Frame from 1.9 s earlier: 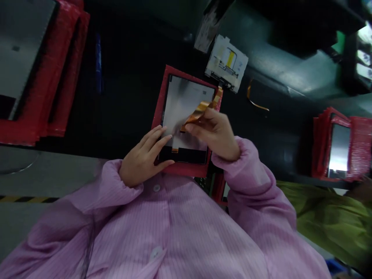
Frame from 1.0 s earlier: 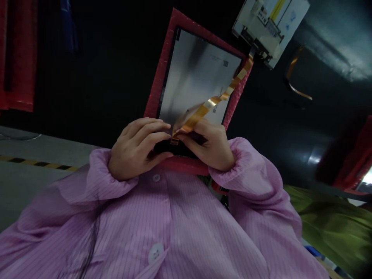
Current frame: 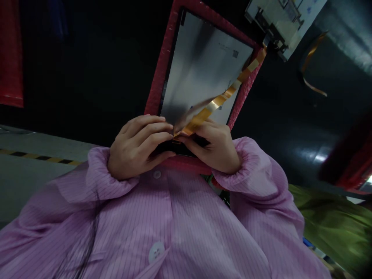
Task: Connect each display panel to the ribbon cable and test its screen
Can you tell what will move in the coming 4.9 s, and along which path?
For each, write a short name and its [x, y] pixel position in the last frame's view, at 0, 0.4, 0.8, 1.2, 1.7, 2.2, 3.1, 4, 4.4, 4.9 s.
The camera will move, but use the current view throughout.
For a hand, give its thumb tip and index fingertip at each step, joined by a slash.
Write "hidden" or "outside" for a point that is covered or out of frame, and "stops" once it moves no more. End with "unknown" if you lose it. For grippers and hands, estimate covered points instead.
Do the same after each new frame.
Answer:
display panel: [205, 82] [205, 82] [205, 82] [205, 82] [205, 82] [205, 82] [242, 104] [211, 95] [201, 95] [209, 94]
gold ribbon cable: [220, 100] [220, 102] [221, 101] [221, 101] [264, 56] stops
left hand: [174, 153]/[174, 138] [173, 152]/[174, 140] [170, 151]/[176, 149] [172, 151]/[177, 146] [172, 155]/[167, 126] [149, 110]/[153, 88] [160, 127]/[157, 92] unknown
right hand: [182, 136]/[176, 136] [184, 138]/[174, 141] [183, 138]/[174, 140] [182, 139]/[175, 140] [188, 145]/[189, 125] [170, 156]/[190, 120] [209, 155]/[231, 131] [310, 134]/[318, 114] outside outside

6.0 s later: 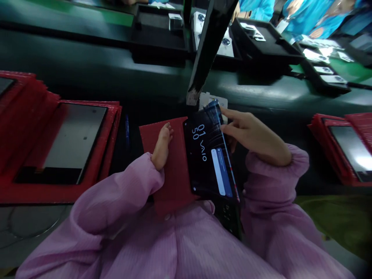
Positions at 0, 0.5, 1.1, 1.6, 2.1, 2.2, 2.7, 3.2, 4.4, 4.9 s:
display panel: [209, 153] [183, 134] [183, 135] [182, 134] [165, 130] [165, 130] [162, 127] [180, 137] stops
clear protective film: hidden hidden hidden hidden hidden hidden hidden hidden [200, 157] [200, 166]
left hand: [164, 126]/[171, 122] [149, 120]/[183, 121] [150, 122]/[183, 124] [152, 121]/[190, 117] [148, 126]/[167, 124] unknown
right hand: [220, 128]/[208, 109] [210, 112]/[207, 93] [219, 187]/[211, 174] unknown

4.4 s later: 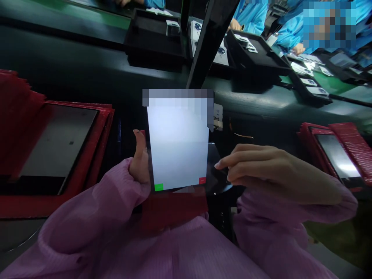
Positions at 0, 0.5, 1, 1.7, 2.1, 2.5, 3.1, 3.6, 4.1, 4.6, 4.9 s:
display panel: [178, 146] [177, 143] [177, 142] [182, 144] [182, 143] [180, 142] [177, 139] [179, 136] [177, 141] [179, 147] [177, 148]
clear protective film: [195, 167] [194, 176] [193, 178] [198, 144] [192, 139] [213, 142] [204, 152] [207, 150] hidden hidden hidden
right hand: [235, 180]/[231, 185] [241, 201]/[239, 207] [237, 201]/[236, 208] [205, 122]/[208, 128] [212, 109]/[213, 114] [225, 113]/[230, 121] [230, 129]/[228, 134] [226, 116]/[229, 118] [188, 130]/[187, 114] [163, 160]/[170, 122] [175, 144]/[170, 136]

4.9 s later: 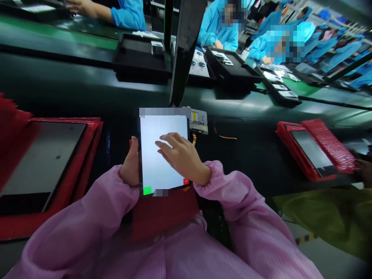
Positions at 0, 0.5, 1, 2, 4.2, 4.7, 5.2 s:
display panel: [164, 153] [161, 148] [179, 166] [167, 177] hidden hidden [155, 172]
gold ribbon cable: [194, 139] [194, 139] [194, 139] [194, 139] [197, 166] [194, 164] [194, 161]
left hand: [135, 135]/[164, 137] [125, 135]/[157, 134] [124, 146]/[132, 125] [156, 182]/[170, 150] unknown
right hand: [160, 149]/[155, 142] [181, 135]/[181, 118] [184, 156]/[178, 121] [191, 124]/[183, 120] [168, 212]/[171, 211] [193, 175]/[187, 181] [187, 200]/[181, 185]

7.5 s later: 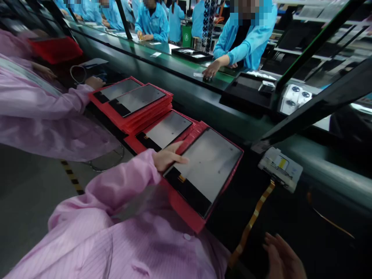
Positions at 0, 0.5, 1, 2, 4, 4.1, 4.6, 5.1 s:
display panel: [203, 170] [164, 130] stops
red bubble-wrap sleeve: [200, 177] [161, 137] stops
display panel on red sleeve: [137, 100] [137, 100] [137, 100] [138, 101] hidden [210, 180] [215, 180] [215, 180]
blue pen: [194, 143] [194, 143] [194, 143] [194, 143] [194, 143] [194, 143] [194, 143] [209, 142]
left hand: [191, 162]/[195, 148] [158, 119]/[157, 120] [147, 118]/[147, 112] [135, 118]/[133, 114] unknown

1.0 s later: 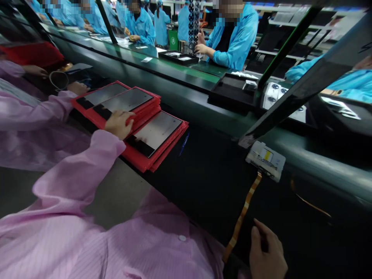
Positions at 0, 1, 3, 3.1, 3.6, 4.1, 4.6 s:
display panel on red sleeve: [123, 103] [124, 104] hidden [202, 178] [206, 177] stops
blue pen: [184, 144] [184, 144] [184, 144] [184, 144] [184, 144] [198, 141] [254, 214]
left hand: [135, 121]/[134, 115] [123, 122]/[121, 118] unknown
right hand: [256, 225]/[253, 221] [256, 226]/[253, 221] [255, 227]/[250, 219] [255, 227]/[250, 220] [256, 227]/[250, 219] [262, 234]/[256, 224] [193, 196]/[204, 192]

